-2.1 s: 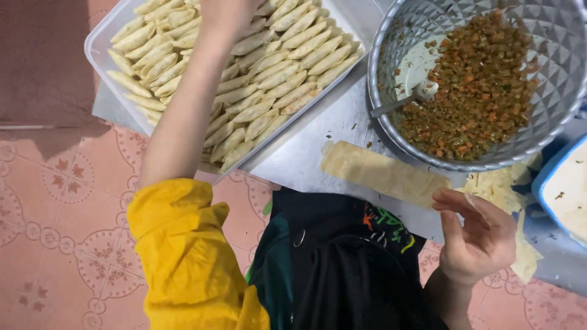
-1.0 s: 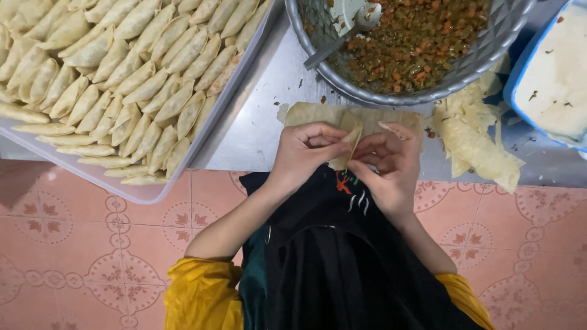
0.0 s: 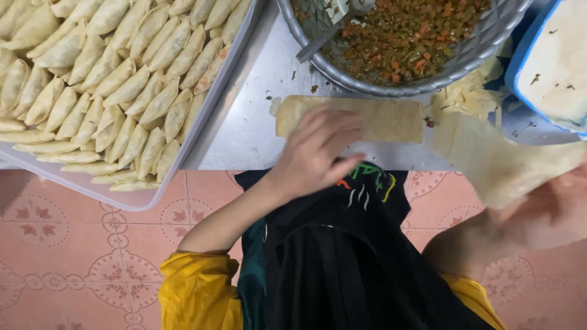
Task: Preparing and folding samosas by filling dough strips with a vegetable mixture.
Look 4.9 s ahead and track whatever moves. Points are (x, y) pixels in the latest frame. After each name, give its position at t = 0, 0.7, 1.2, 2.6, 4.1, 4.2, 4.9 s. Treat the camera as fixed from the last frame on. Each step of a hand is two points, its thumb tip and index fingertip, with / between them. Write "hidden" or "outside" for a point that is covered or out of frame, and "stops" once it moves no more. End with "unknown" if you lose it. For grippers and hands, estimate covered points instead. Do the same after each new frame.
metal spoon: (336, 29) (336, 29) (336, 29) (335, 42) (413, 73) (421, 72) (495, 93)
samosa dough strip: (500, 160) (397, 164) (393, 173) (310, 166) (318, 99) (319, 98) (389, 79)
left hand: (357, 162)/(353, 135) (369, 172)/(384, 147) (362, 155)/(359, 85) (287, 196)/(307, 160) (296, 113)/(294, 80) (302, 111)/(299, 76) (351, 103)/(361, 62)
right hand: (535, 158)/(586, 128) (461, 138)/(501, 102) (406, 179)/(439, 134) (325, 103)/(337, 25) (446, 72)/(448, 42) (458, 73)/(458, 43) (499, 102)/(550, 53)

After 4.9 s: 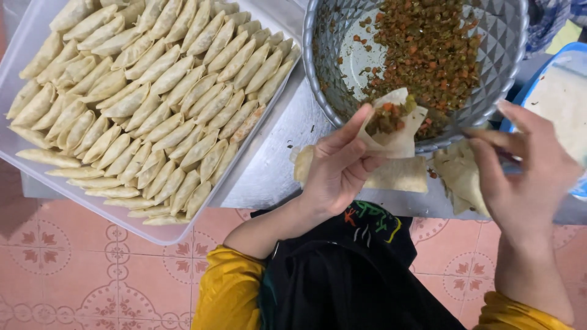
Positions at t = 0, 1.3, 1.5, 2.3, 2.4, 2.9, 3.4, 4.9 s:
metal spoon: (477, 140) (372, 62) stops
samosa dough strip: (391, 126) (399, 167) (410, 152) (428, 180) (448, 173) (408, 158) (418, 192) (407, 185)
left hand: (360, 143)/(367, 111) (386, 182)/(394, 143) (390, 175)/(392, 150) (401, 183)/(406, 140) (401, 182)/(407, 163) (393, 165)/(386, 186) (405, 197)/(417, 197) (414, 199)/(397, 142)
right hand: (480, 148)/(514, 113) (448, 205)/(450, 191) (421, 192)/(481, 137) (413, 184)/(486, 162) (433, 186)/(502, 173) (533, 142)/(520, 120) (482, 173)/(476, 163) (428, 191)/(483, 174)

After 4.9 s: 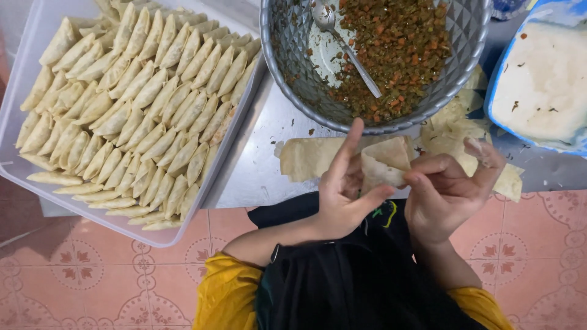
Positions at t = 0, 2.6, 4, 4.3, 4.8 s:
samosa dough strip: hidden (328, 156) (338, 158) (344, 153) (507, 174)
right hand: (409, 170)/(462, 146) (386, 163)/(403, 143) (355, 163)/(378, 127) (363, 156)/(382, 137) outside/(583, 178)

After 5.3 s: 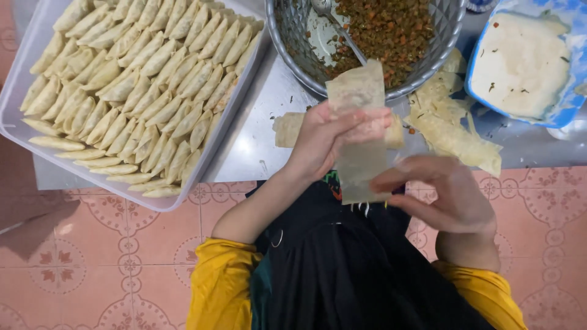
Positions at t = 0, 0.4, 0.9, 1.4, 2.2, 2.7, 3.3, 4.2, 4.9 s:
metal spoon: (341, 31) (341, 31) (341, 31) (341, 31) (341, 31) (341, 31) (396, 61) (374, 64) (377, 57)
samosa dough strip: (360, 133) (374, 148) (383, 132) (371, 145) (363, 114) (336, 131) (290, 96) (292, 101) (304, 101)
left hand: (361, 115)/(373, 102) (357, 158)/(378, 124) (353, 147)/(361, 120) (344, 136)/(336, 83) (338, 101)/(362, 88) (310, 147)/(327, 121) (277, 118)/(273, 88) (277, 113)/(276, 90) (291, 113)/(290, 91)
right hand: (391, 193)/(378, 181) (402, 118)/(436, 88) (380, 145)/(398, 73) (380, 146)/(407, 102) (400, 121)/(434, 100) (358, 56)/(366, 14) (437, 91)/(425, 70) (392, 62)/(403, 59) (406, 59)/(418, 43)

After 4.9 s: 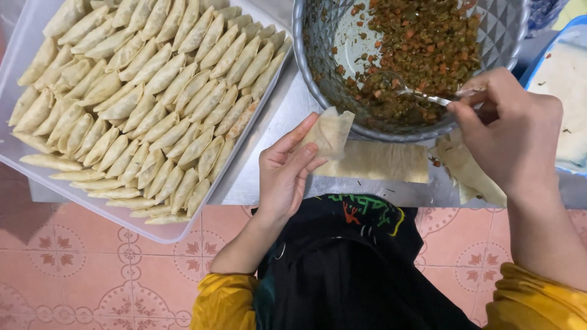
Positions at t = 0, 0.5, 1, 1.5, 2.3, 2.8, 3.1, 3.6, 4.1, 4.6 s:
metal spoon: (417, 93) (426, 96) (395, 108) (389, 109) (446, 89) (441, 115) (393, 89) stops
samosa dough strip: (327, 135) (339, 126) (317, 119) (317, 118) (375, 104) (390, 118) (396, 131) (399, 136) (430, 142) (398, 164)
left hand: (312, 147)/(311, 118) (322, 138)/(320, 109) (303, 136)/(297, 106) (306, 133)/(299, 104) (349, 113)/(351, 76) (359, 130)/(364, 103) (370, 148)/(376, 121) (383, 142)/(388, 113) (371, 134)/(374, 105) (389, 163)/(391, 96)
right hand: (453, 103)/(474, 91) (462, 102)/(486, 87) (422, 109)/(435, 103) (421, 109)/(437, 99) (483, 126)/(514, 129) (464, 120)/(498, 91) (427, 181)/(481, 134) (442, 132)/(473, 96) (420, 162)/(489, 121) (390, 165)/(405, 139)

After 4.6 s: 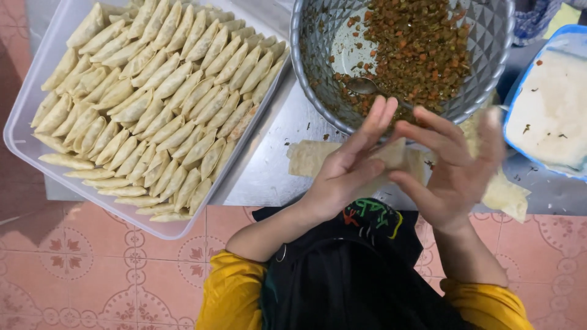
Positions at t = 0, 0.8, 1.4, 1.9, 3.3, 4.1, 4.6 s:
samosa dough strip: (387, 163) (388, 146) (402, 166) (410, 176) (400, 158) (334, 163) hidden
left hand: (380, 164)/(381, 101) (371, 151)/(368, 172) (384, 171)/(404, 156) (387, 193)/(426, 177) (398, 169)/(405, 136) (326, 161)/(326, 152) unknown
right hand: (381, 165)/(390, 138) (560, 125)/(540, 98) (463, 150)/(471, 132) (448, 173)/(438, 129) (422, 160)/(450, 146) (365, 180)/(388, 152) (405, 159)/(431, 142)

